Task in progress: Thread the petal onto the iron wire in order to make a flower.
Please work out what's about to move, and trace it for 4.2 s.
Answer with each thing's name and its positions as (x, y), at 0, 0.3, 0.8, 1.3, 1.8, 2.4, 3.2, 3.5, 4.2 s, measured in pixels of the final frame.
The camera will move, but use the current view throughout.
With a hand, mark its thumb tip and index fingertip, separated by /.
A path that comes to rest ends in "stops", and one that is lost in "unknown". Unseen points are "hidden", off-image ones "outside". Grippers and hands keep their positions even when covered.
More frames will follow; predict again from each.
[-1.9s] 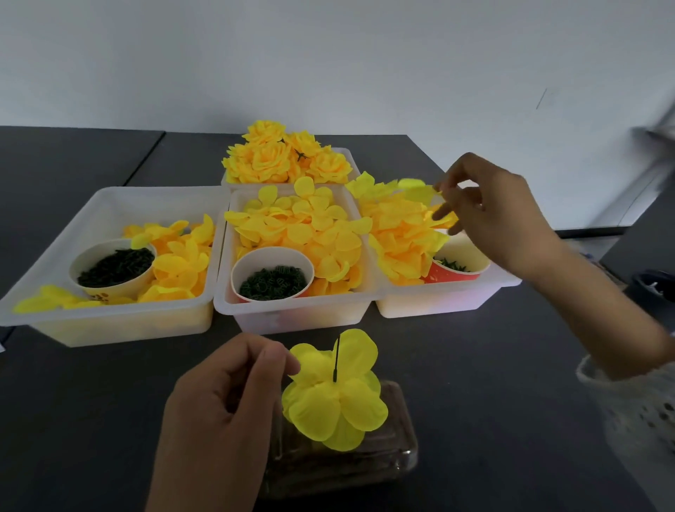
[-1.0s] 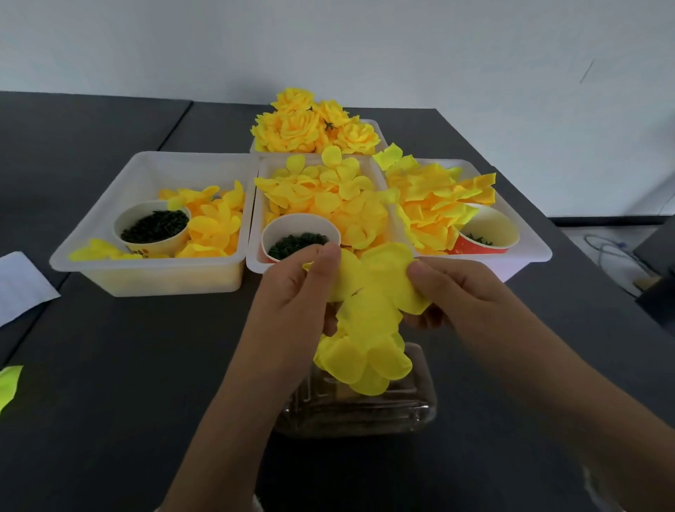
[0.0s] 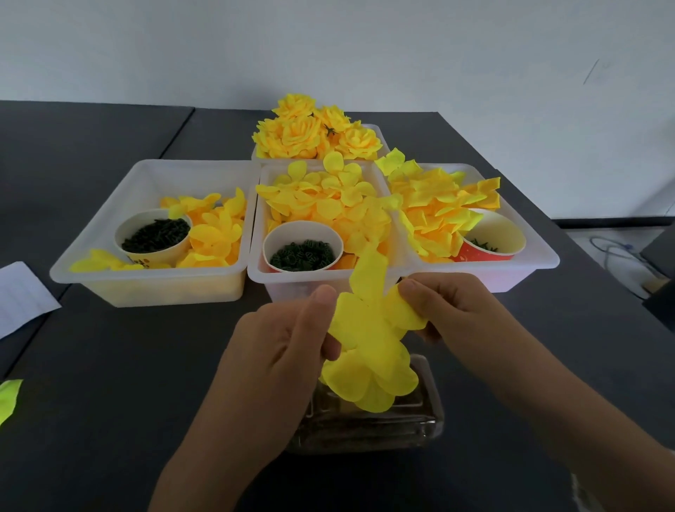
yellow fabric petal: (371, 308) (370, 295) (372, 310) (375, 307) (376, 312) (368, 350) (364, 359) stops
yellow fabric petal: hidden hidden hidden hidden hidden hidden (427, 233) (424, 227) (405, 310)
left hand: (321, 292)/(337, 350) (320, 291)/(316, 339) (330, 305)/(333, 355) (334, 299)/(337, 348) (333, 298)/(334, 350) (339, 345)/(326, 385) (281, 304)/(283, 354) (297, 305)/(303, 347) (338, 272)/(380, 317)
right hand: (403, 280)/(402, 325) (431, 253)/(418, 320) (413, 286)/(422, 326) (418, 291)/(421, 329) (415, 291)/(423, 333) (399, 336)/(415, 370) (433, 257)/(433, 232) (440, 237)/(440, 240) (433, 325)/(417, 343)

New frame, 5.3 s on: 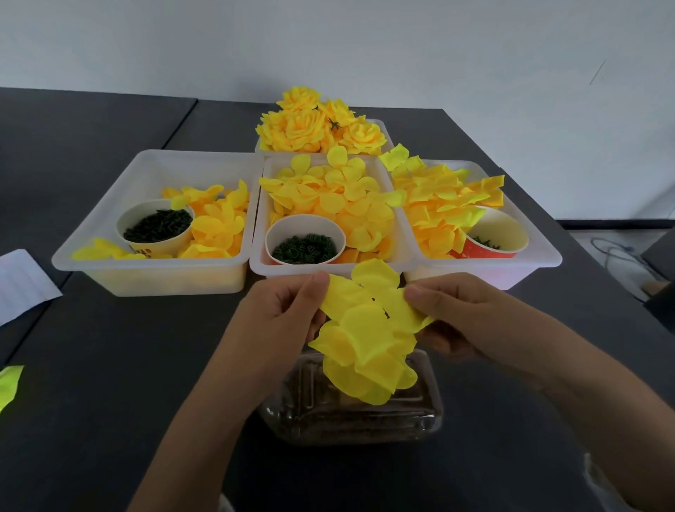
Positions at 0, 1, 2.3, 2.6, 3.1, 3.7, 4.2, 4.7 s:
yellow fabric petal: (371, 307) (376, 309) (371, 339) stops
yellow fabric petal: hidden hidden hidden hidden (462, 211) (454, 238) (457, 268) (413, 250)
left hand: (323, 269)/(316, 326) (337, 261)/(326, 311) (282, 256)/(302, 292) (289, 263)/(303, 294) (295, 251)/(311, 287) (337, 226)/(379, 287) (361, 224)/(393, 275) (360, 215)/(325, 272)
right hand: (404, 288)/(406, 335) (416, 309)/(419, 348) (459, 222)/(458, 204) (485, 203)/(472, 197) (481, 204)/(472, 197) (500, 219)/(493, 219) (498, 235)/(487, 239) (443, 216)/(444, 188)

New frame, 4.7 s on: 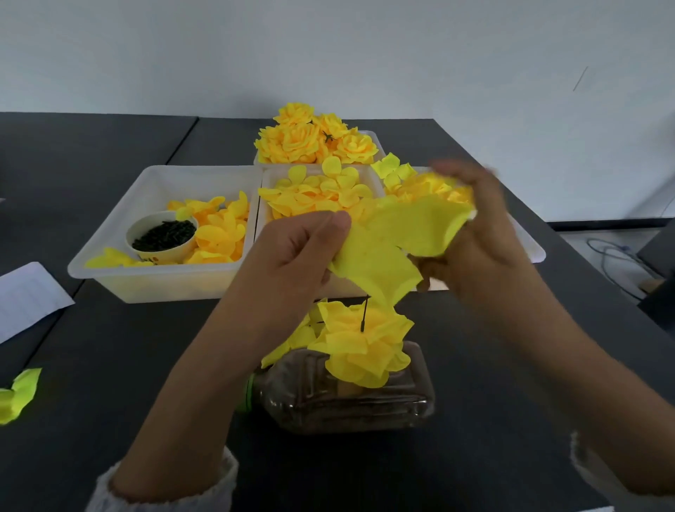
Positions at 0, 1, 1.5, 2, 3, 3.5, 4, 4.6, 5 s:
yellow fabric petal: (394, 243) (370, 273) (384, 261) (374, 297) (364, 300) (362, 302) (363, 328) stops
left hand: (345, 212)/(318, 264) (327, 255)/(338, 315) (350, 266)/(360, 317) (369, 301)/(371, 352) (370, 311)/(355, 370) (354, 310)/(356, 364) (367, 346)/(353, 379) (363, 358)/(350, 394) (321, 348)/(328, 402)
right hand: (420, 212)/(420, 188) (396, 232)/(391, 269) (392, 224)/(385, 259) (365, 248)/(384, 279) (355, 253)/(385, 277) (355, 249)/(380, 276) (355, 281)/(383, 301) (357, 296)/(369, 316) (364, 291)/(383, 312)

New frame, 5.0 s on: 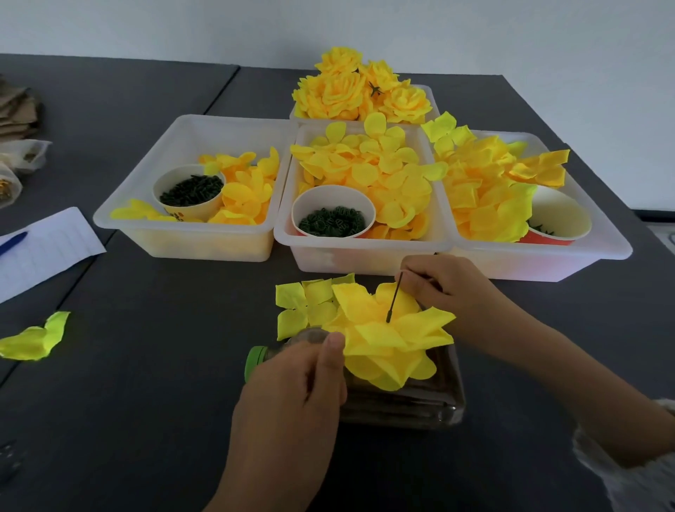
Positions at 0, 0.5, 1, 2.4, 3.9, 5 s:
left hand: (335, 340)/(339, 397) (355, 336)/(350, 391) (356, 351)/(360, 399) (350, 343)/(355, 386) (355, 356)/(357, 397) (354, 353)/(356, 397)
right hand: (395, 273)/(416, 299) (406, 266)/(427, 293) (416, 273)/(434, 299) (360, 265)/(383, 281) (410, 284)/(437, 294) (388, 270)/(418, 278)

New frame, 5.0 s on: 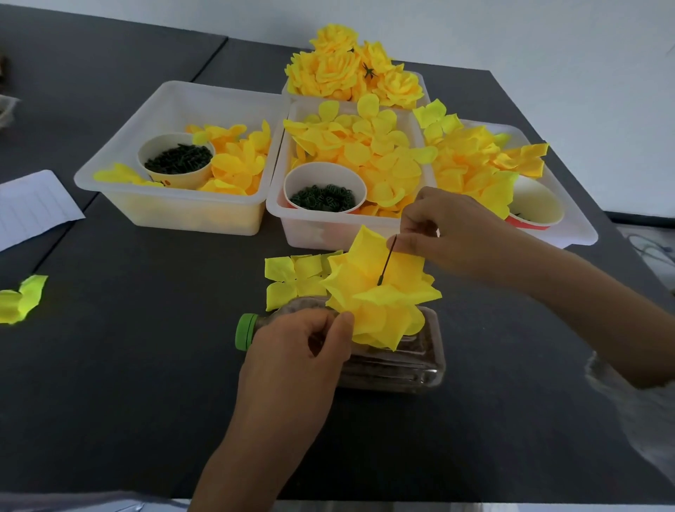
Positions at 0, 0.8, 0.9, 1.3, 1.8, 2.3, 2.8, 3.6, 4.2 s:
left hand: (348, 314)/(347, 356) (348, 317)/(349, 356) (347, 317)/(347, 357) (330, 302)/(338, 347) (398, 345)/(421, 290) (373, 345)/(410, 301) (378, 345)/(412, 295) (410, 341)/(430, 375) (392, 334)/(417, 366)
right hand: (381, 241)/(408, 250) (391, 236)/(416, 248) (388, 236)/(412, 249) (397, 232)/(421, 248) (447, 272)/(447, 311) (418, 323)/(415, 344) (422, 316)/(406, 333) (432, 314)/(414, 334) (424, 311)/(414, 335)

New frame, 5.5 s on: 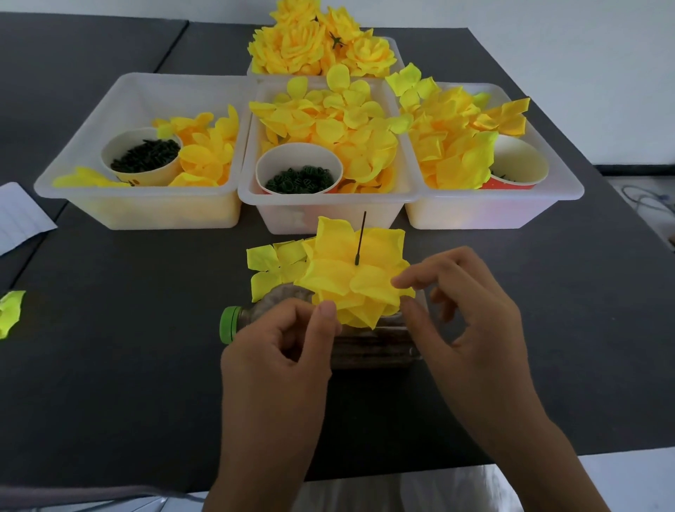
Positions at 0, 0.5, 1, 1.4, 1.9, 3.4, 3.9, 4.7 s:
left hand: (330, 304)/(343, 333) (323, 303)/(339, 329) (322, 304)/(338, 329) (326, 310)/(340, 330) (308, 272)/(305, 253) (380, 325)/(370, 278) stops
right hand: (401, 296)/(394, 286) (402, 296)/(399, 295) (410, 290)/(404, 286) (406, 294)/(401, 292) (479, 235)/(458, 217) (512, 168)/(509, 170) (481, 174)/(468, 179) (543, 77)/(536, 82)

